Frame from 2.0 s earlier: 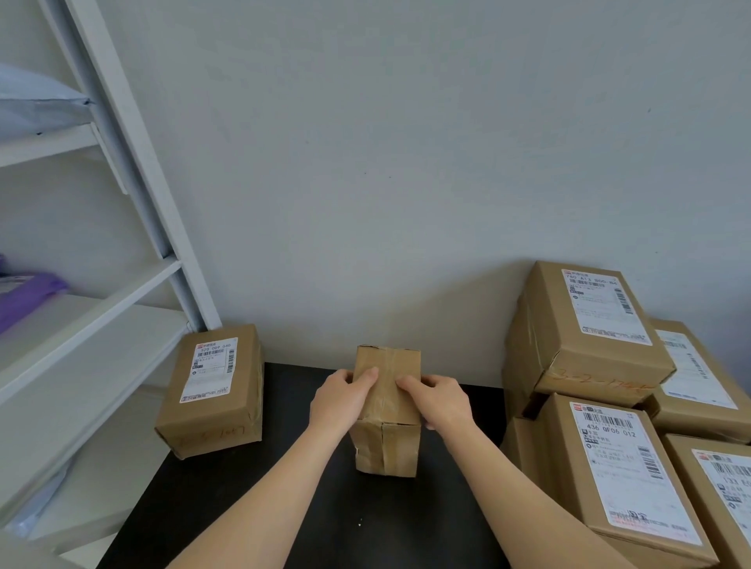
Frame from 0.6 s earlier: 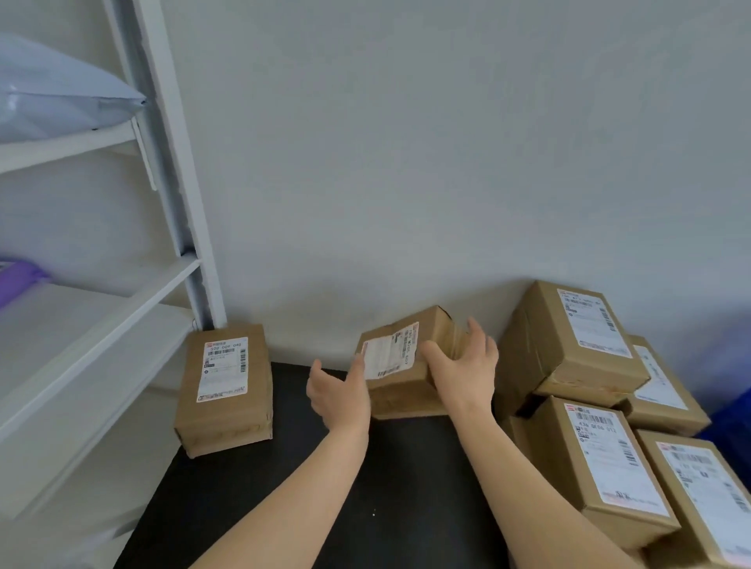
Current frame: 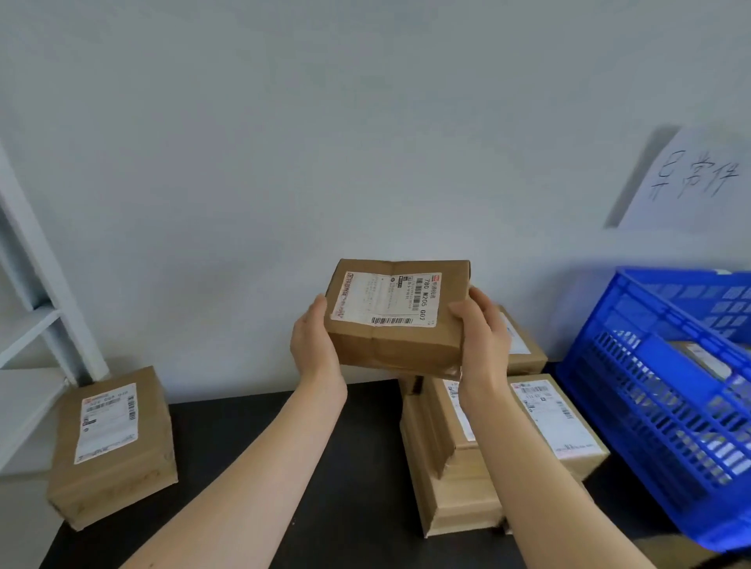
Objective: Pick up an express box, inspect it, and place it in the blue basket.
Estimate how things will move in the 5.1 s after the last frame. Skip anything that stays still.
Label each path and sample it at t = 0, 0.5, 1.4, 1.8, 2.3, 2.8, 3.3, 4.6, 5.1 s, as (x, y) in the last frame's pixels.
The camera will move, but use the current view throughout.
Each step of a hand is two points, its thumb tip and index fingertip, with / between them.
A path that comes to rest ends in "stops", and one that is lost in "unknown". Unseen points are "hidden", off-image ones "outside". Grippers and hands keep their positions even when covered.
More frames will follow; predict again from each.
brown cardboard box with white shipping label: (397, 314) (725, 312) outside outside (719, 346) outside outside hidden hidden
left hand: (321, 296)/(329, 298) (626, 274)/(622, 280) outside (737, 320)/(720, 319) (696, 342)/(664, 334) (711, 318)/(687, 310) (691, 266)/(679, 252) (291, 411)/(272, 380) (189, 406)/(167, 387)
right hand: (452, 307)/(463, 284) outside/(734, 297) outside outside (730, 347)/(707, 340) (735, 310)/(717, 302) (716, 274)/(696, 265) (326, 385)/(308, 381) (231, 393)/(218, 385)

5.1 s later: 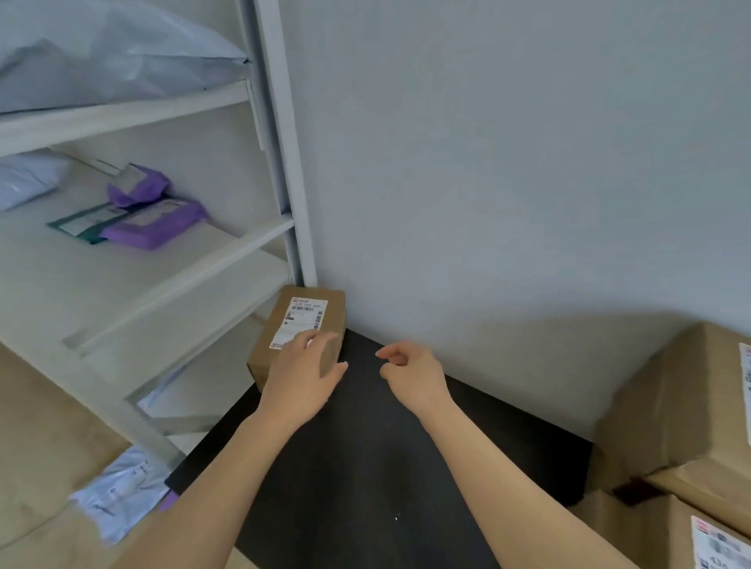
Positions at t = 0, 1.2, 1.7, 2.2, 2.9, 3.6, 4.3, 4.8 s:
brown cardboard box with white label and red handwriting: (298, 332) (370, 362) (423, 432) (424, 432) (424, 432) (417, 416) (421, 417) (425, 420)
left hand: (345, 356)/(337, 326) (360, 355)/(342, 317) (417, 410)/(392, 376) (415, 419)/(396, 395) (413, 422)/(395, 400) (400, 354)/(394, 372) (424, 374)/(405, 359) (428, 383)/(415, 372)
right hand: (385, 364)/(378, 348) (381, 353)/(416, 352) (431, 424)/(466, 435) (432, 426)/(455, 432) (435, 426)/(458, 432) (444, 413)/(468, 405) (444, 382)/(443, 394) (425, 386)/(447, 393)

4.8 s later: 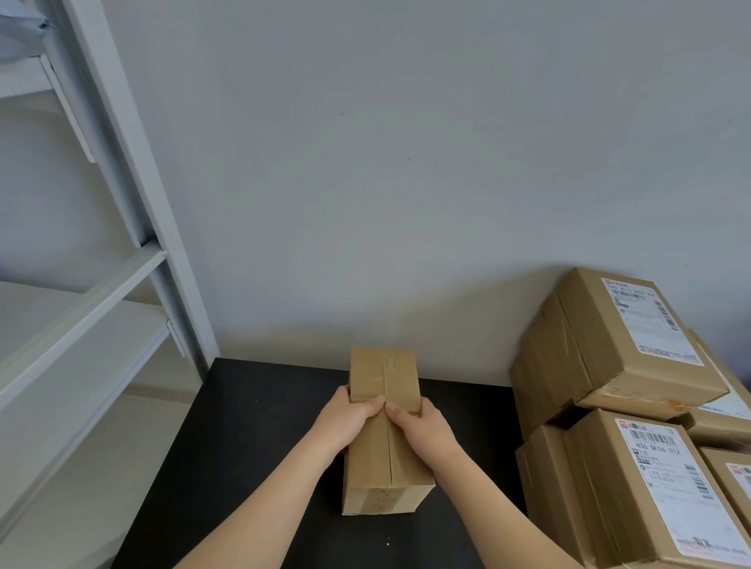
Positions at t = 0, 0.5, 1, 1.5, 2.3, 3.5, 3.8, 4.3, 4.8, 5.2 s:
brown cardboard box with white label and red handwriting: (386, 431) (385, 432) (385, 432) (390, 436) (374, 434) (392, 448) (392, 447) (392, 448) (388, 429) (379, 427)
left hand: (385, 393)/(362, 385) (385, 392)/(363, 388) (383, 393)/(367, 388) (338, 382)/(339, 387) (350, 394)/(318, 396) (386, 422)/(349, 401) (387, 420)/(351, 401) (389, 421)/(349, 404) (348, 385)/(343, 375) (349, 377)/(326, 383)
right hand: (384, 397)/(401, 395) (384, 396)/(402, 394) (385, 398)/(404, 394) (399, 389)/(418, 356) (386, 402)/(415, 368) (398, 431)/(430, 405) (397, 429)/(430, 404) (398, 428)/(431, 404) (420, 407)/(432, 398) (405, 408)/(426, 399)

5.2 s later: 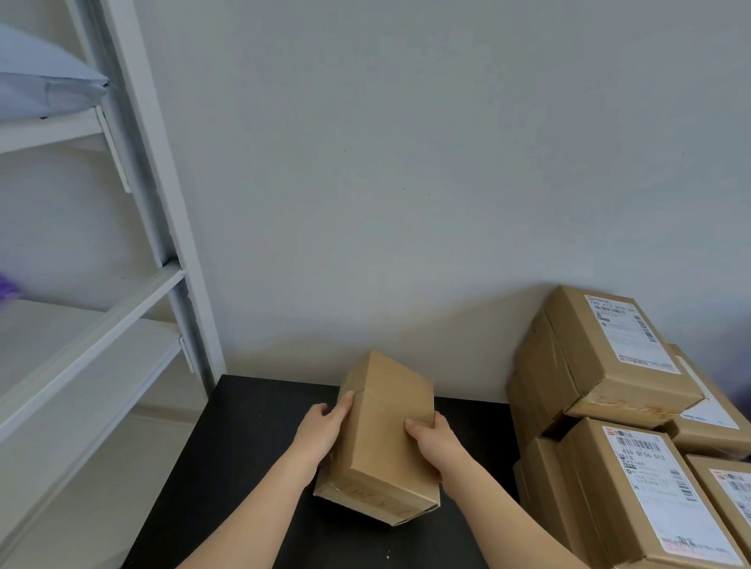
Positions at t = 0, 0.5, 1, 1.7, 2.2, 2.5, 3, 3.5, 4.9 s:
brown cardboard box with white label and red handwriting: (379, 438) (369, 432) (378, 434) (384, 434) (376, 422) (385, 412) (385, 405) (378, 408) (380, 402)
left hand: (351, 388)/(329, 396) (364, 390)/(341, 387) (379, 395)/(356, 390) (387, 397)/(360, 394) (365, 376)/(349, 388) (335, 346)/(356, 371) (357, 349)/(353, 365) (369, 368)/(344, 361) (349, 432)/(348, 399)
right hand: (403, 418)/(425, 412) (389, 390)/(391, 405) (383, 404)/(392, 409) (389, 407)/(397, 413) (395, 377)/(400, 398) (427, 350)/(415, 371) (413, 374)/(422, 368) (390, 379)/(403, 374) (397, 443)/(396, 410)

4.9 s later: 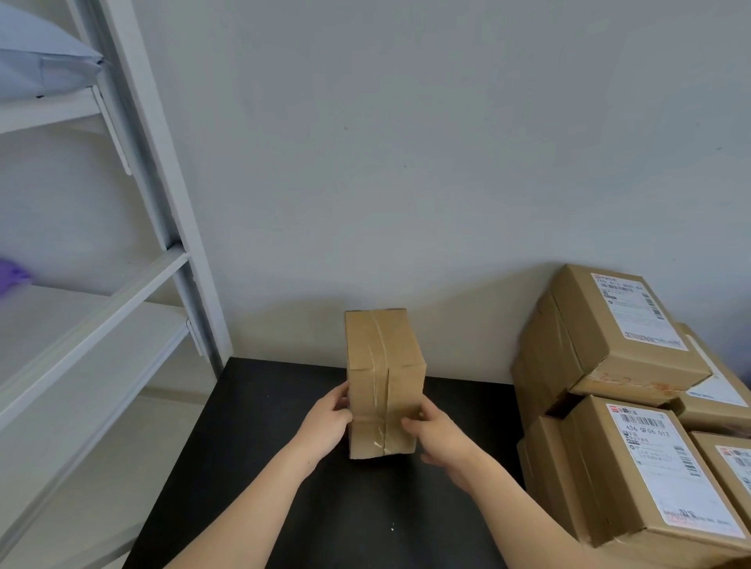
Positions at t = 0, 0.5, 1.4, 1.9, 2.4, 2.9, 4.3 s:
brown cardboard box with white label and red handwriting: (384, 381) (386, 377) (397, 391) (400, 382) (392, 384) (397, 339) outside
left hand: (353, 411)/(352, 379) (347, 349)/(367, 368) (379, 329)/(372, 364) (385, 340)/(373, 349) (337, 338)/(335, 341) (342, 332)/(326, 328) outside
right hand: (400, 421)/(399, 389) (391, 423)/(421, 337) (399, 341)/(420, 326) (410, 350)/(413, 345) (369, 347)/(417, 313) (406, 312)/(439, 283) outside

